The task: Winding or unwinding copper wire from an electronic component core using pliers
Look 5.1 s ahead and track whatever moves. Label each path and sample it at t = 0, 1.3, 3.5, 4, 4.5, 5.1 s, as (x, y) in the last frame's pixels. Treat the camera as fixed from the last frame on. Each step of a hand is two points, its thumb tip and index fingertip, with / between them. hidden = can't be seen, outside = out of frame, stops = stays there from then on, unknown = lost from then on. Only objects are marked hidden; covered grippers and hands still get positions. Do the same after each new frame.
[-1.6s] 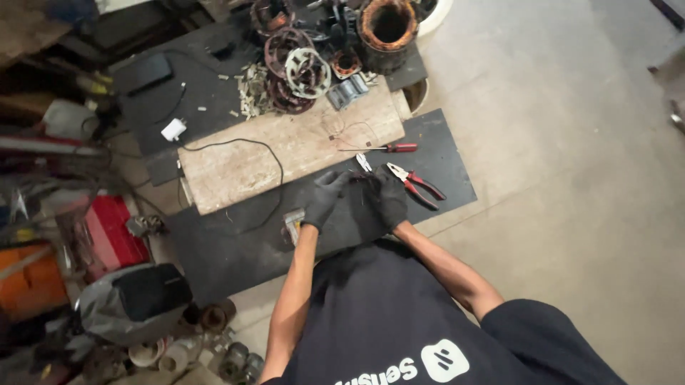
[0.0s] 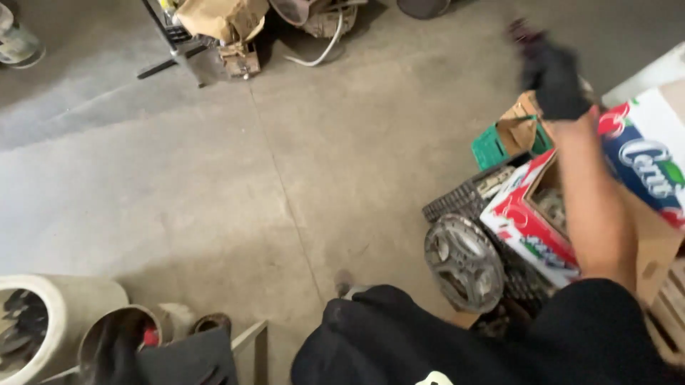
copper wire bundle: (523, 34) (327, 27) hidden (357, 94) (318, 147) (411, 153)
right hand: (533, 53)/(538, 55) (358, 37)/(357, 41) unknown

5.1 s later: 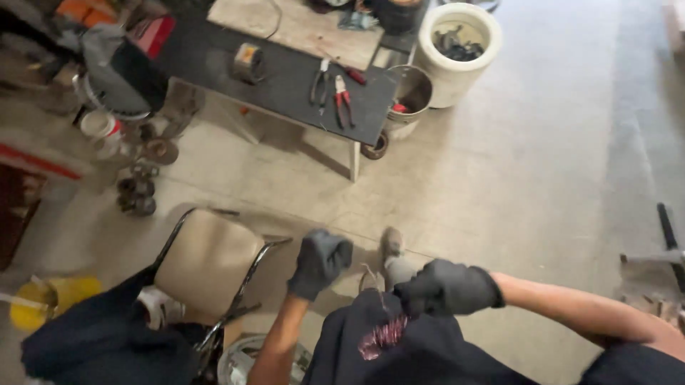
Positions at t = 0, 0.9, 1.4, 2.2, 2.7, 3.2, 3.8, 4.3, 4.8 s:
copper wire bundle: (384, 335) (352, 92) (352, 170) (297, 254) (263, 167) (316, 116) (284, 64) (302, 2) (298, 48)
left hand: (355, 247)/(347, 256) (371, 149)/(355, 161) (317, 154)/(312, 163) (275, 203)/(275, 211) (290, 209)/(287, 200) (273, 148)/(268, 153) (282, 61)/(280, 74) (299, 55)/(307, 59) (270, 7)/(263, 21)
right hand: (412, 312)/(404, 315) (383, 84)/(382, 95) (390, 149)/(368, 154) (321, 237)/(317, 230) (301, 169)/(299, 172) (320, 116)/(338, 114) (330, 57)/(318, 60) (327, 7)/(326, 1) (315, 35)/(324, 39)

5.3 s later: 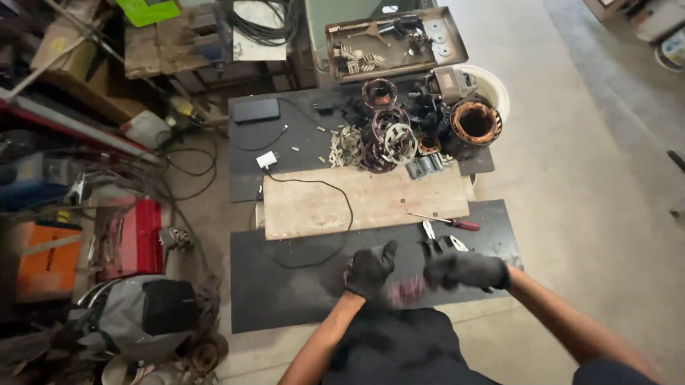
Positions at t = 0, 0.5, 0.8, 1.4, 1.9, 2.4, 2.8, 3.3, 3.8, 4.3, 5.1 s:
copper wire bundle: (408, 290) (420, 236) (409, 228) (424, 232) (432, 237) (395, 237) (396, 228) (399, 235) (393, 234) (392, 236) (381, 244)
left hand: (392, 234)/(386, 258) (392, 254)/(386, 263) (417, 268)/(413, 262) (417, 274)/(407, 245) (435, 248)/(417, 219) (407, 240)/(408, 240) (389, 224)/(398, 239) (400, 228)/(405, 252) (400, 230)/(402, 240) (396, 234)/(393, 238) (378, 252)/(388, 240)
right hand: (441, 276)/(428, 275) (440, 239)/(434, 240) (425, 237)/(424, 227) (428, 238)/(431, 239) (440, 241)/(438, 238) (421, 237)/(418, 243) (410, 239)/(410, 233) (407, 248)/(402, 259) (405, 245)/(411, 245) (398, 246)/(404, 254) (393, 254)/(387, 258)

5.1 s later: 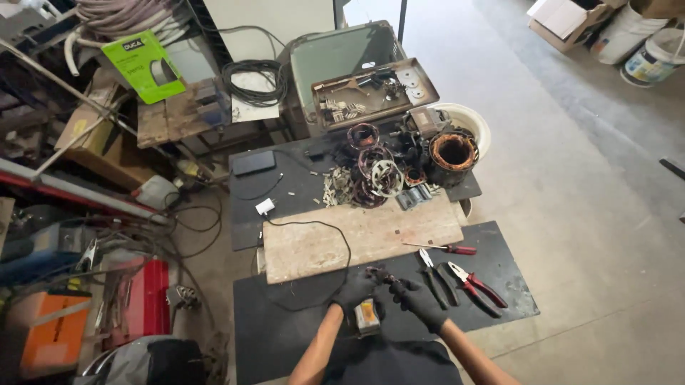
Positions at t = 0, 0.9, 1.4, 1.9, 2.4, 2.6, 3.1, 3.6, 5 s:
copper wire bundle: (381, 276) (381, 286) (382, 293) (382, 288) (403, 284) (403, 289) (383, 283) (387, 286) (414, 269)
left hand: (380, 284)/(388, 271) (371, 275)/(373, 274) (376, 275)/(374, 269) (380, 277)/(377, 274) (315, 307)/(311, 307) (329, 305)/(325, 307) (356, 304)/(351, 306) (353, 321)/(349, 319) (342, 306)/(342, 312)
right hand: (394, 284)/(389, 289) (394, 296)/(392, 300) (390, 298)/(391, 292) (370, 297)/(372, 287) (396, 284)/(393, 285) (395, 302)/(399, 297) (368, 291)/(374, 285) (377, 294)/(380, 290) (379, 300)/(379, 292)

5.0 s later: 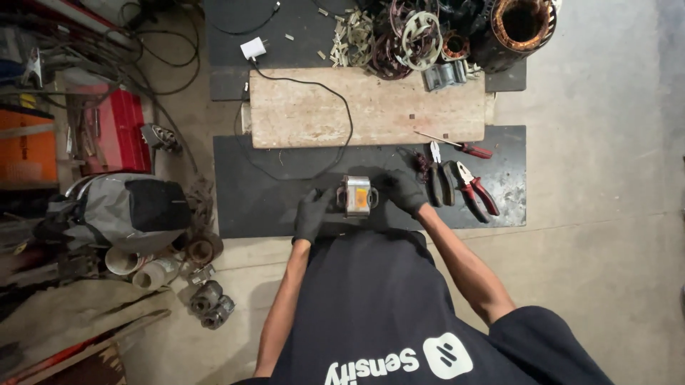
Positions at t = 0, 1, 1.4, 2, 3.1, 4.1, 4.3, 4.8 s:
left hand: (333, 188)/(332, 192) (349, 206)/(348, 204) (335, 194)/(336, 189) (335, 193)/(331, 195) (349, 189)/(333, 185) (340, 191)/(330, 191) (342, 204)/(340, 200) (342, 200)/(342, 197)
right hand: (373, 187)/(374, 179) (382, 203)/(382, 190) (379, 191)/(379, 189) (363, 184)/(364, 186) (362, 188)/(361, 185) (365, 196)/(370, 191) (373, 203)/(371, 196) (385, 196)/(384, 186)

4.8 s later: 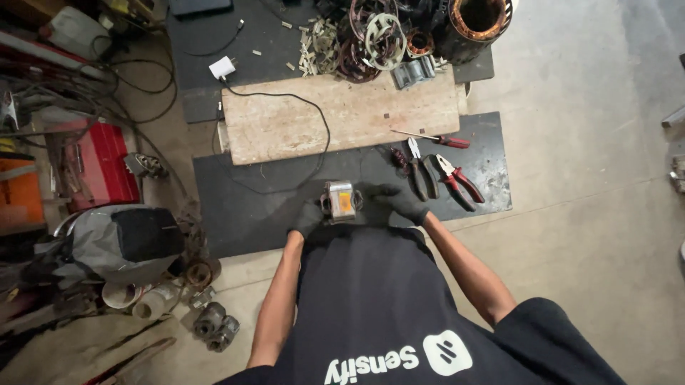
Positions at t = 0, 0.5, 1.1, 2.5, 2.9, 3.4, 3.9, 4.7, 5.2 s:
left hand: (330, 210)/(329, 208) (328, 206)/(328, 205) (329, 205)/(322, 197) (323, 206)/(325, 207) (331, 217)/(331, 211) (326, 203)/(325, 203) (320, 199)/(317, 203) (327, 205)/(329, 202) (336, 227)/(334, 218)
right hand: (370, 201)/(368, 191) (363, 202)/(360, 196) (362, 197)/(361, 194) (347, 207)/(348, 207) (370, 198)/(369, 191) (367, 201)/(368, 204) (350, 195)/(351, 190) (374, 186)/(377, 181) (357, 210)/(364, 188)

